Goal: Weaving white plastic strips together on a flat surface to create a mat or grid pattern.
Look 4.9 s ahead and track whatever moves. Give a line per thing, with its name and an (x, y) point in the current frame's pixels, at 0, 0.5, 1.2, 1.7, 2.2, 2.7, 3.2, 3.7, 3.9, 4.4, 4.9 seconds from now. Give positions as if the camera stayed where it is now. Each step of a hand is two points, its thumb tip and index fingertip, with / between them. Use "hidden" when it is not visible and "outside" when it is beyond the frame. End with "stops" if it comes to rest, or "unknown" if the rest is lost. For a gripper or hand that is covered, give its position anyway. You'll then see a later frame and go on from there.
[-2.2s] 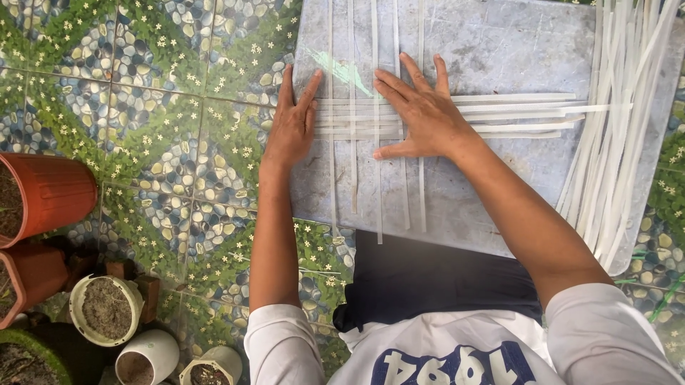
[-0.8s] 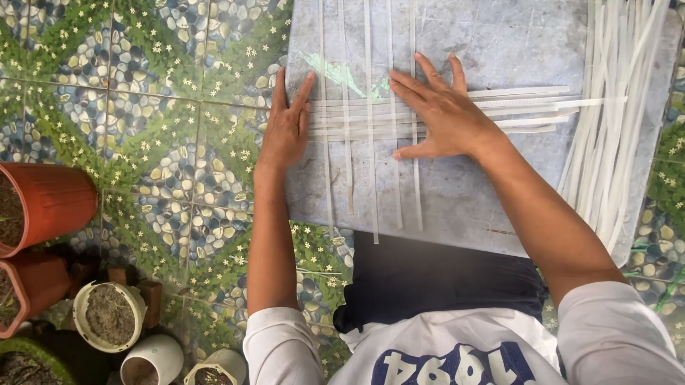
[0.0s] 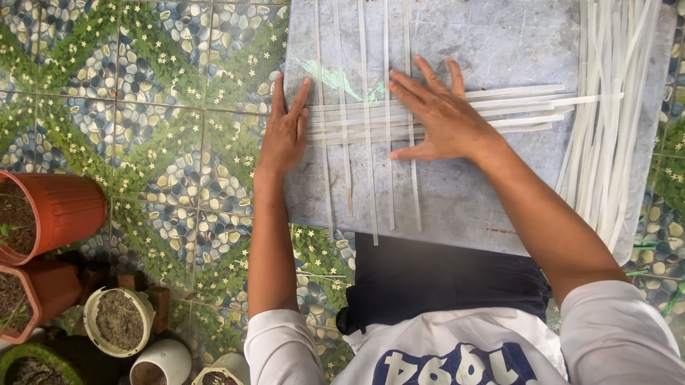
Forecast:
left hand: (304, 111)/(309, 82) (305, 111)/(310, 82) (301, 113)/(298, 83) (347, 190)/(335, 149) (409, 309)/(411, 307) (424, 311)/(424, 293) (431, 291)/(444, 275) (438, 228)/(431, 216) (424, 212)/(416, 204) (428, 310)/(431, 286) (423, 361)/(428, 344)
right hand: (395, 162)/(390, 83) (415, 159)/(412, 80) (488, 147)/(516, 74) (578, 201)/(620, 138) (629, 321)/outside outside/(660, 356) outside outside outside/(530, 372) (546, 281)/(566, 249) (563, 277)/(568, 256)

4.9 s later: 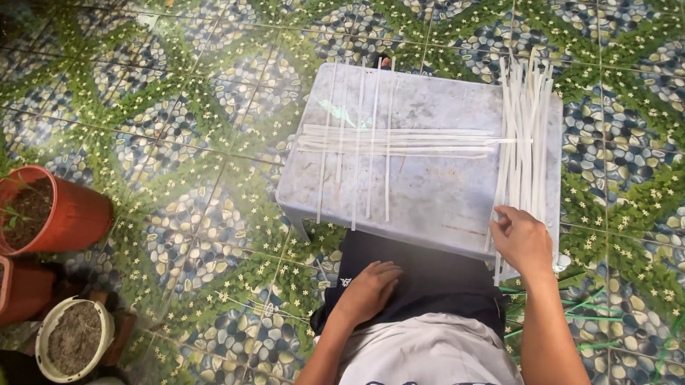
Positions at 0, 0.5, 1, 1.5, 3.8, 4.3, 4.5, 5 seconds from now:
left hand: (395, 285)/(400, 273) (382, 258)/(375, 232) (396, 230)/(368, 207) (394, 228)/(379, 228) (370, 145)/(354, 115) (404, 145)/(391, 119) (408, 147)/(395, 125) (409, 150)/(398, 125)
right hand: (496, 226)/(498, 212) (575, 220)/(578, 209) (606, 198)/(621, 188) (559, 157)/(574, 151) (510, 66)/(497, 63) (457, 98)/(449, 93) (450, 101)/(444, 98) (446, 109)/(439, 108)

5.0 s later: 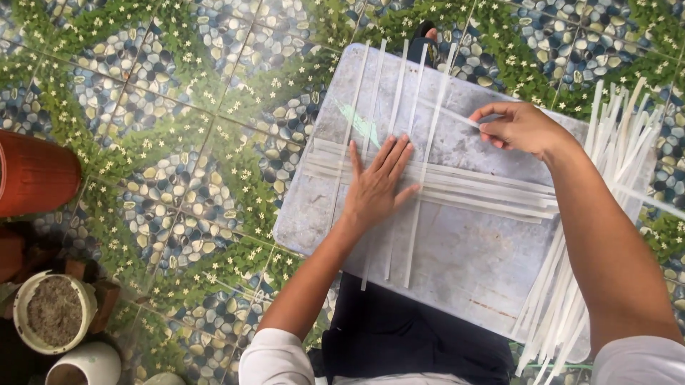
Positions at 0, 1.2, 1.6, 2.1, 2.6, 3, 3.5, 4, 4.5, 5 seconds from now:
white plastic strip: (554, 159) (542, 178) (527, 176) (515, 170) (509, 169) (507, 164) (507, 158) (501, 154) (499, 152) (493, 160)
left hand: (420, 186)/(413, 144) (392, 168)/(385, 134) (395, 168)/(385, 129) (395, 165)/(376, 125) (395, 166)/(375, 126) (395, 165)/(375, 125) (394, 165)/(373, 124) (394, 165)/(373, 123) (396, 164)/(364, 124) (378, 151)/(338, 125)
right hand: (485, 128)/(475, 120) (476, 155)/(468, 148) (468, 142)/(463, 140) (458, 148)/(453, 141) (456, 143)/(451, 138) (434, 131)/(432, 121) (416, 125)/(418, 124) (410, 133)/(410, 131) (406, 137)/(409, 133) (404, 138)/(403, 132)

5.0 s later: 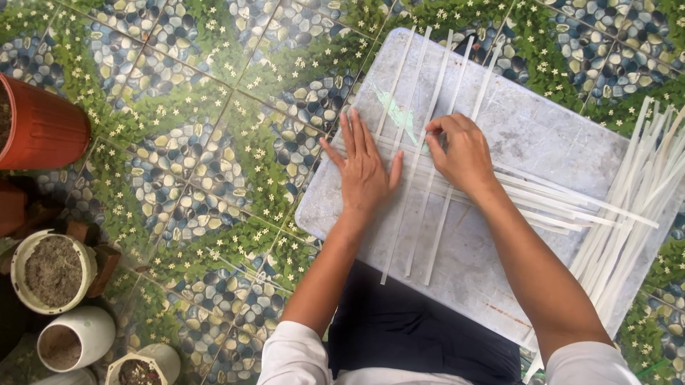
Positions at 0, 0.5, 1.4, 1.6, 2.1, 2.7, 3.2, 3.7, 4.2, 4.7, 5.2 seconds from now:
white plastic strip: (519, 173) (515, 175) (510, 173) (508, 172) (504, 168) (500, 166) (498, 164) (493, 162) (490, 154) (491, 157) (501, 161)
left hand: (401, 150)/(362, 118) (389, 153)/(378, 119) unknown
right hand: (429, 139)/(429, 133) (433, 142)/(432, 136) (434, 144)/(435, 134) (432, 142)/(434, 132) (404, 126)/(400, 119) (400, 123)/(399, 119) (395, 121)/(396, 118) (400, 122)/(403, 119) (396, 123)/(403, 121) (446, 149)/(444, 135) (473, 167)/(474, 145)

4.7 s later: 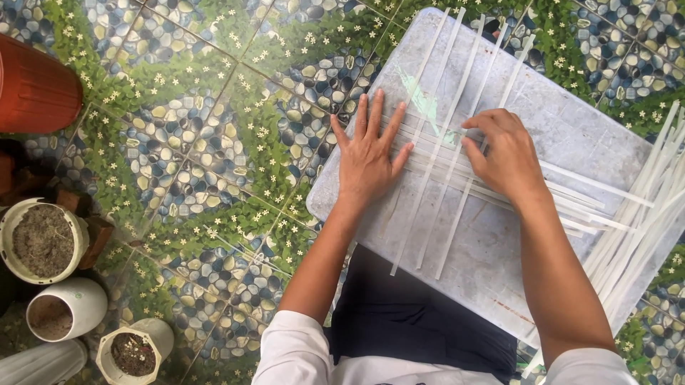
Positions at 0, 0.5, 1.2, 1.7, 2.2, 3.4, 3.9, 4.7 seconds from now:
white plastic strip: (513, 154) (520, 159) (519, 160) (521, 159) (518, 159) (500, 150) (501, 150) (497, 166)
left hand: (412, 144)/(398, 102) (411, 146)/(400, 106) (412, 145)/(388, 100) (371, 88)/(347, 56) (382, 111)/(383, 80) (378, 114)/(376, 79) stops
right hand: (466, 142)/(465, 128) (492, 163)/(496, 140) (509, 153)/(505, 153) (512, 156)/(510, 148) (510, 156)/(509, 146) (506, 154)/(509, 147) (506, 154)/(508, 139) (408, 172)/(434, 122)

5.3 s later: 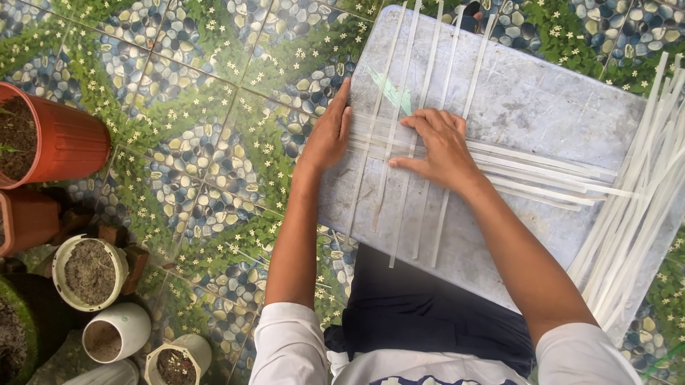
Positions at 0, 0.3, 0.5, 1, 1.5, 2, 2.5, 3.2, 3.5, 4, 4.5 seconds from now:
right hand: (392, 163)/(403, 124) (392, 163)/(402, 125) (394, 164)/(405, 123) (432, 194)/(447, 118) (443, 195)/(464, 124) (437, 191)/(457, 123) (425, 198)/(438, 129) (432, 191)/(448, 124) (435, 191)/(451, 126) (427, 183)/(444, 115) (421, 186)/(436, 121)

